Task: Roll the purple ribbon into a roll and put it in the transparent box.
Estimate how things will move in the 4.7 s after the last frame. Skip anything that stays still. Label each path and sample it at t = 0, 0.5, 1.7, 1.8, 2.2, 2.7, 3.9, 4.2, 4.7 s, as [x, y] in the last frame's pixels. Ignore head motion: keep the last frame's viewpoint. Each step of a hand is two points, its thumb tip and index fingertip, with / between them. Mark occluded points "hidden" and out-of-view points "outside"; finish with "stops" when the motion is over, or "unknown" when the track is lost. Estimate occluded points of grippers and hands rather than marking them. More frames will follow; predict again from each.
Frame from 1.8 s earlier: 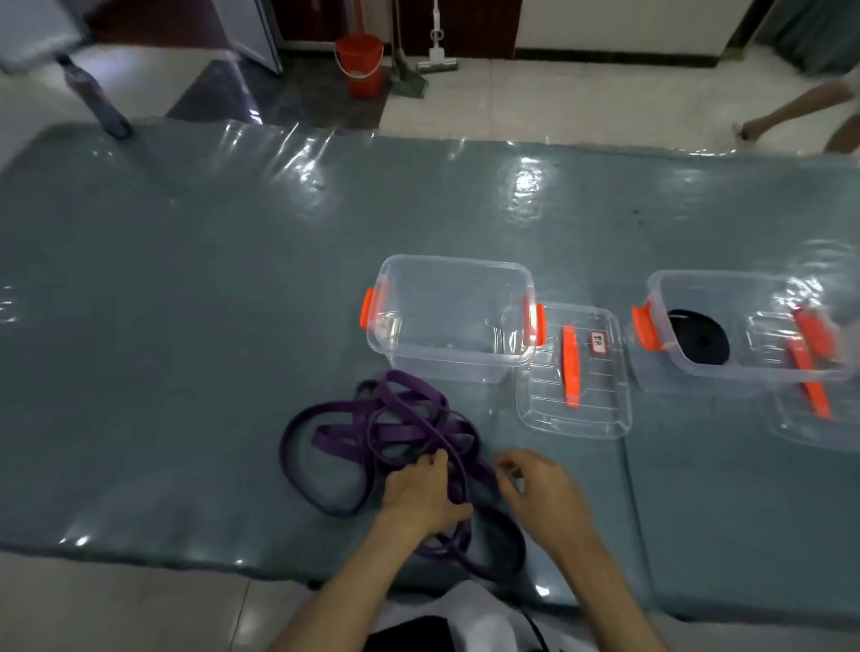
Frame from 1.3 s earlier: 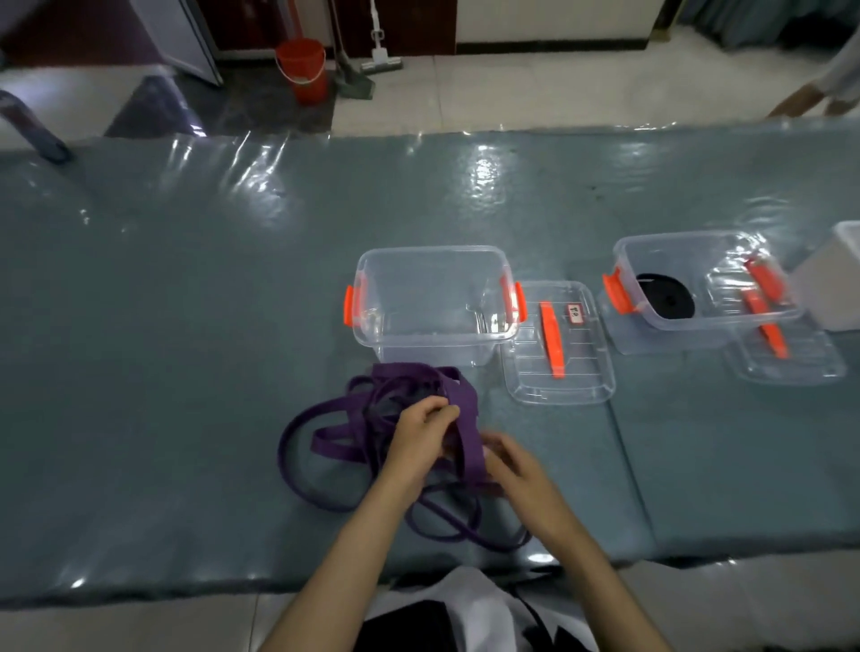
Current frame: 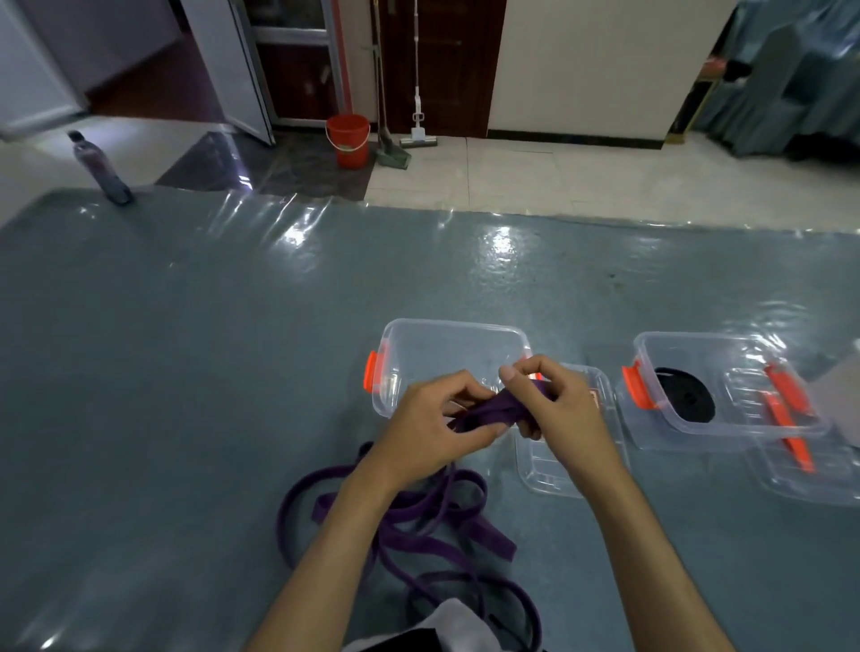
purple ribbon: [494, 409] [480, 416] [499, 413] [503, 411] [490, 387] [493, 367] [512, 370] [519, 366] [496, 358]
left hand: [506, 422]/[498, 400] [502, 421]/[504, 395] [494, 417]/[504, 386] [493, 413]/[504, 384] [495, 381]/[469, 350] [475, 364]/[474, 349] [497, 363]/[497, 328] [507, 379]/[500, 334] [483, 355]/[478, 326]
right hand: [501, 369]/[509, 389] [504, 401]/[509, 391] [515, 405]/[496, 398] [520, 403]/[503, 397] [506, 407]/[517, 389] [495, 385]/[510, 366] [530, 369]/[536, 359] [543, 359]/[551, 336] [517, 364]/[518, 346]

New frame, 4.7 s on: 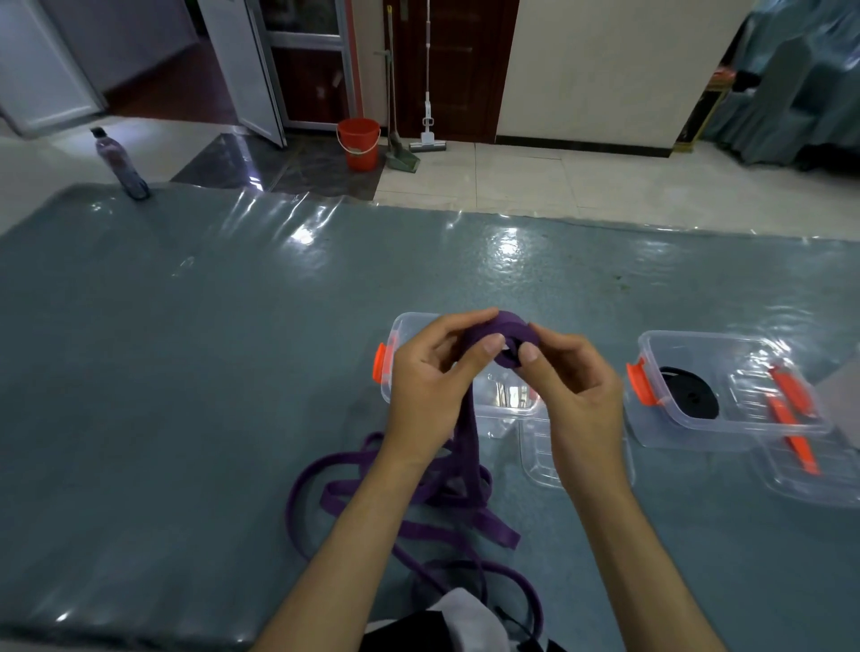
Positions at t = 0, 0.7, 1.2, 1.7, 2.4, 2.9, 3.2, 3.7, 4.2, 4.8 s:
purple ribbon: [508, 337] [509, 357] [517, 341] [520, 328] [528, 310] [526, 338] [539, 332] [530, 341] [512, 334] [522, 321]
left hand: [495, 337]/[490, 309] [497, 346]/[496, 324] [497, 344]/[492, 320] [499, 340]/[494, 308] [502, 307]/[509, 281] [513, 324]/[511, 297] [512, 330]/[518, 296] [516, 315]/[515, 285] [492, 313]/[491, 289] [505, 315]/[499, 267]
right hand: [527, 346]/[528, 330] [518, 360]/[537, 365] [523, 333]/[544, 316] [535, 327]/[550, 319] [549, 297]/[559, 273] [539, 331]/[563, 334] [561, 336]/[578, 327] [561, 327]/[581, 338] [533, 312]/[557, 298] [529, 301]/[568, 295]

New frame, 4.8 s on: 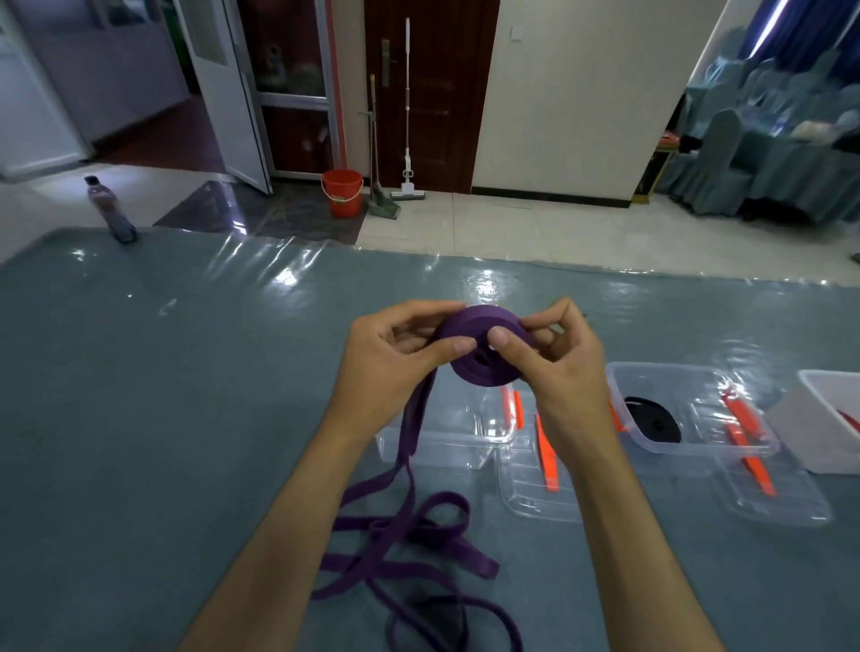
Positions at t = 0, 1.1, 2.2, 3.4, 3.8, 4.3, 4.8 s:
purple ribbon: [484, 345] [543, 307] [605, 302] [636, 367] [620, 350] [587, 344] [594, 412]
left hand: [470, 340]/[464, 299] [519, 289]/[523, 256] [567, 303]/[570, 251] [613, 341]/[609, 312] [594, 336]/[594, 298] [559, 337]/[552, 293] [559, 403]/[548, 368]
right hand: [489, 328]/[521, 323] [553, 286]/[577, 276] [637, 290]/[642, 263] [650, 333]/[660, 326] [635, 342]/[644, 304] [595, 351]/[615, 307] [608, 412]/[619, 342]

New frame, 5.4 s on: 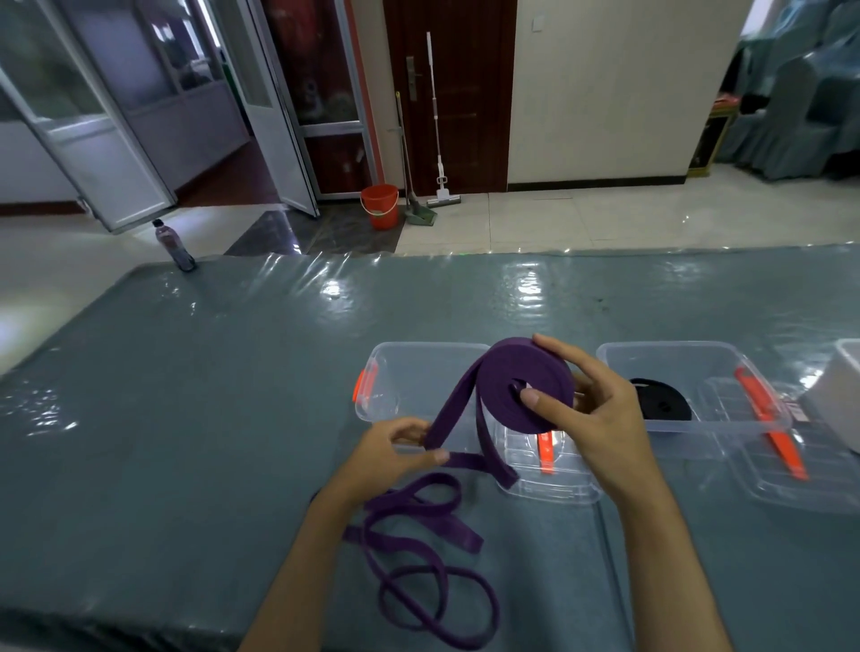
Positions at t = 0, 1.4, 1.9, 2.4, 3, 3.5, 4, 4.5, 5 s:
purple ribbon: [523, 386] [531, 382] [512, 392] [481, 395] [458, 378] [460, 359] [472, 357] [473, 375] [474, 414]
left hand: [449, 452]/[445, 434] [396, 466]/[395, 463] [414, 440]/[429, 392] [453, 392]/[452, 372] [435, 368]/[422, 338] [436, 346]/[434, 324] [444, 364]/[443, 330] [445, 380]/[443, 341] [444, 388]/[436, 370]
right hand: [525, 393]/[540, 332] [530, 389]/[542, 334] [512, 402]/[518, 348] [483, 408]/[486, 353] [465, 355]/[458, 344] [467, 345]/[479, 314] [469, 346]/[479, 309] [471, 372]/[491, 330] [472, 402]/[503, 369]

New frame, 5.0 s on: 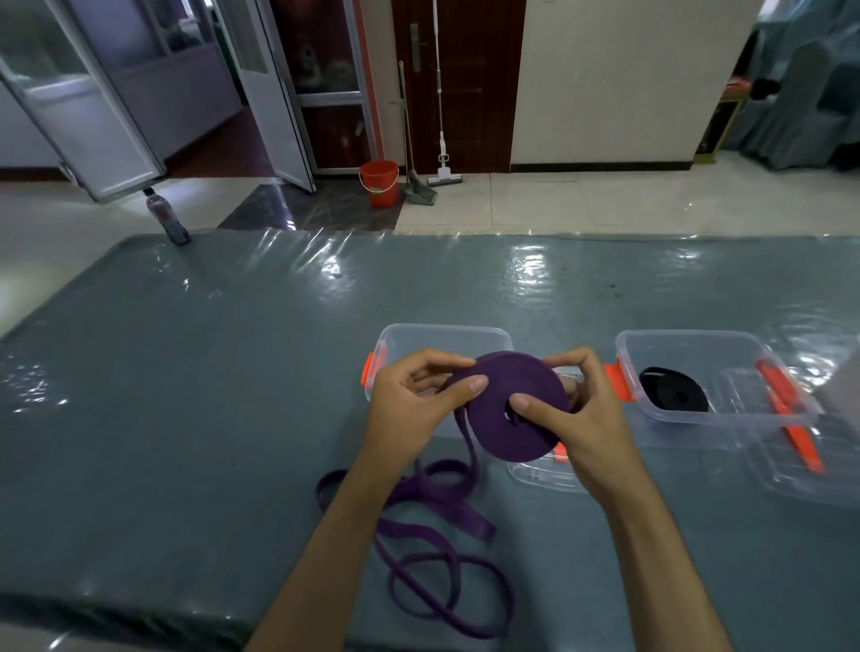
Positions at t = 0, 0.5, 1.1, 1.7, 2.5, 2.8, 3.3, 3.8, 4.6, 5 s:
purple ribbon: [513, 406] [514, 404] [512, 409] [519, 382] [467, 355] [449, 361] [446, 387] [445, 398] [446, 387] [446, 387]
left hand: [481, 376]/[471, 357] [480, 395]/[479, 363] [482, 379]/[467, 368] [457, 360]/[472, 342] [440, 355]/[427, 339] [431, 356]/[422, 342] [429, 382]/[424, 374] [429, 389]/[427, 382] [397, 443]/[401, 435] [386, 491]/[389, 482]
right hand: [514, 393]/[543, 358] [514, 394]/[537, 339] [509, 397]/[528, 353] [518, 368]/[534, 330] [500, 335]/[495, 317] [475, 353]/[470, 343] [459, 381]/[459, 385] [449, 383]/[458, 395] [494, 449]/[484, 438] [493, 514]/[485, 491]

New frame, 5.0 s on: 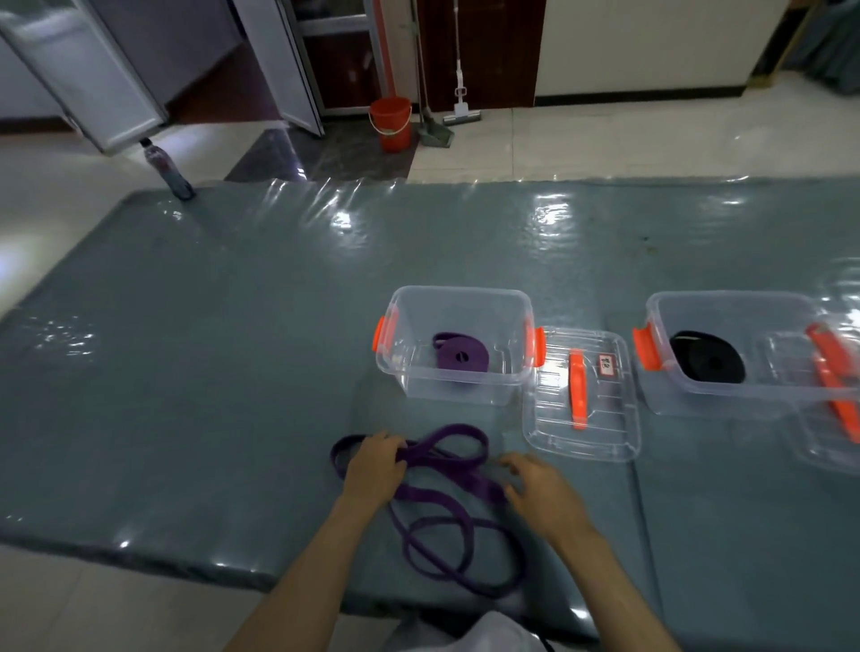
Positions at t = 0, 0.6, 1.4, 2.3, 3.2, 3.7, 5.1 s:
purple ribbon: [441, 497] [436, 489] [456, 453] [485, 482] [471, 461] [483, 451] [524, 406]
left hand: [399, 459]/[403, 449] [405, 455]/[403, 440] [438, 415]/[469, 427] [480, 459]/[488, 462] [505, 445]/[507, 414] [511, 432]/[508, 405] [537, 429]/[537, 392]
right hand: [508, 485]/[500, 461] [472, 451]/[472, 457] [489, 404]/[498, 368] [531, 434]/[546, 427] [512, 405]/[517, 406] [526, 400]/[532, 388] [560, 443]/[571, 421]

